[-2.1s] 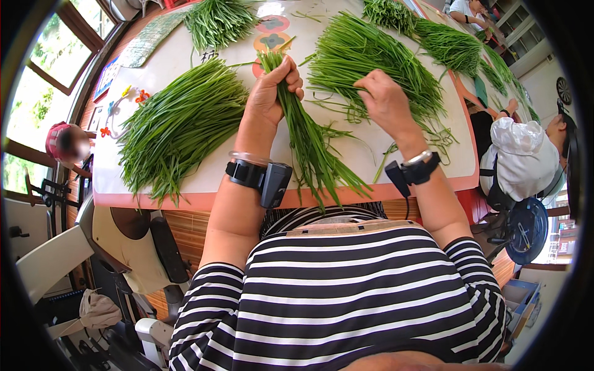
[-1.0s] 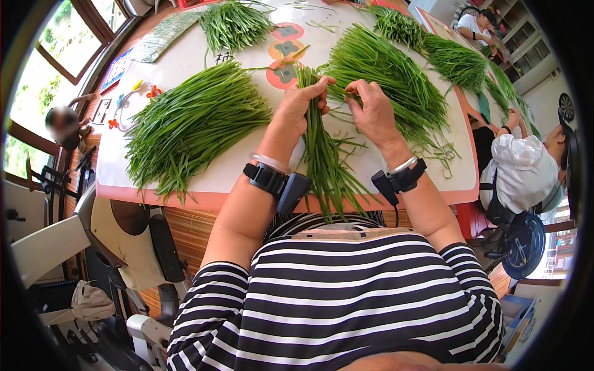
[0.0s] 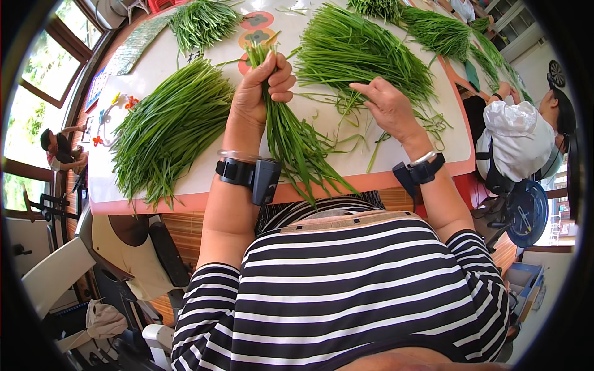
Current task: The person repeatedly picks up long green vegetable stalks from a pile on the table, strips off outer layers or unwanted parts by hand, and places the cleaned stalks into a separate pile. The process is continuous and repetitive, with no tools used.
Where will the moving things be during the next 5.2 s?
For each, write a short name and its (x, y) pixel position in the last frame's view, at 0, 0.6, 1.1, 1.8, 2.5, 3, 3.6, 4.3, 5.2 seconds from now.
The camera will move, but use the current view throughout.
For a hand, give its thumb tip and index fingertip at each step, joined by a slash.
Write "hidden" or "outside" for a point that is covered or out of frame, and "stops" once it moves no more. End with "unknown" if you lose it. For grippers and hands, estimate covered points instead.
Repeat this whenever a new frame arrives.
bunch of green chive stalks: (283, 124) (294, 125) (294, 124) (288, 124) (277, 113) (293, 126) (296, 127) (289, 117) (303, 127)
left hand: (269, 52)/(277, 65) (305, 65)/(309, 62) (286, 56)/(293, 57) (278, 55)/(288, 56) (247, 50)/(257, 53) (281, 57)/(284, 62) (297, 64)/(296, 67) (266, 50)/(271, 54) (293, 63)/(296, 62)
right hand: (368, 101)/(357, 91) (344, 80)/(347, 79) (355, 81)/(355, 76) (374, 98)/(375, 97) (342, 78)/(344, 75) (333, 79)/(337, 77) (335, 70)/(340, 70) (376, 98)/(374, 91) (322, 80)/(324, 78)

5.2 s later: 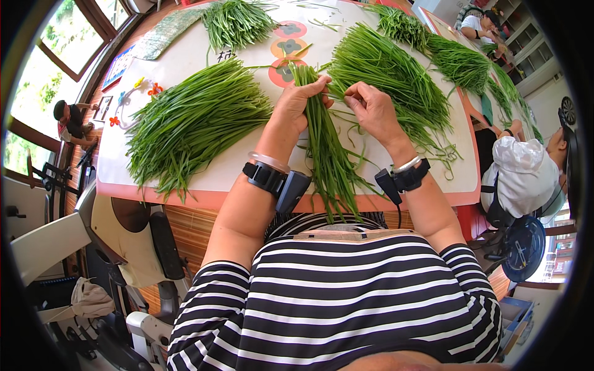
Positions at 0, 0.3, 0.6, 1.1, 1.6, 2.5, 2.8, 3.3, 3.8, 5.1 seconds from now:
right hand: (348, 99)/(350, 97) (365, 85)/(366, 80) (363, 81)/(366, 80) (346, 99)/(348, 96) (340, 108)/(341, 105) (347, 101)/(348, 99) (360, 85)/(361, 83) (349, 96)/(353, 95) (349, 92)/(355, 89) (349, 88)/(358, 92)

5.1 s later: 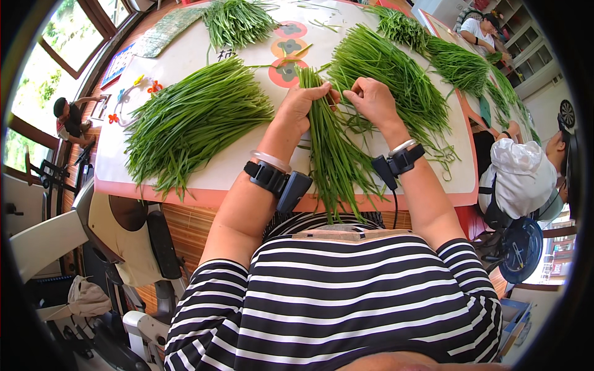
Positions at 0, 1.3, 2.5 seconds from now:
right hand: (348, 89)/(358, 92) (339, 94)/(341, 93) (349, 96)/(352, 95)

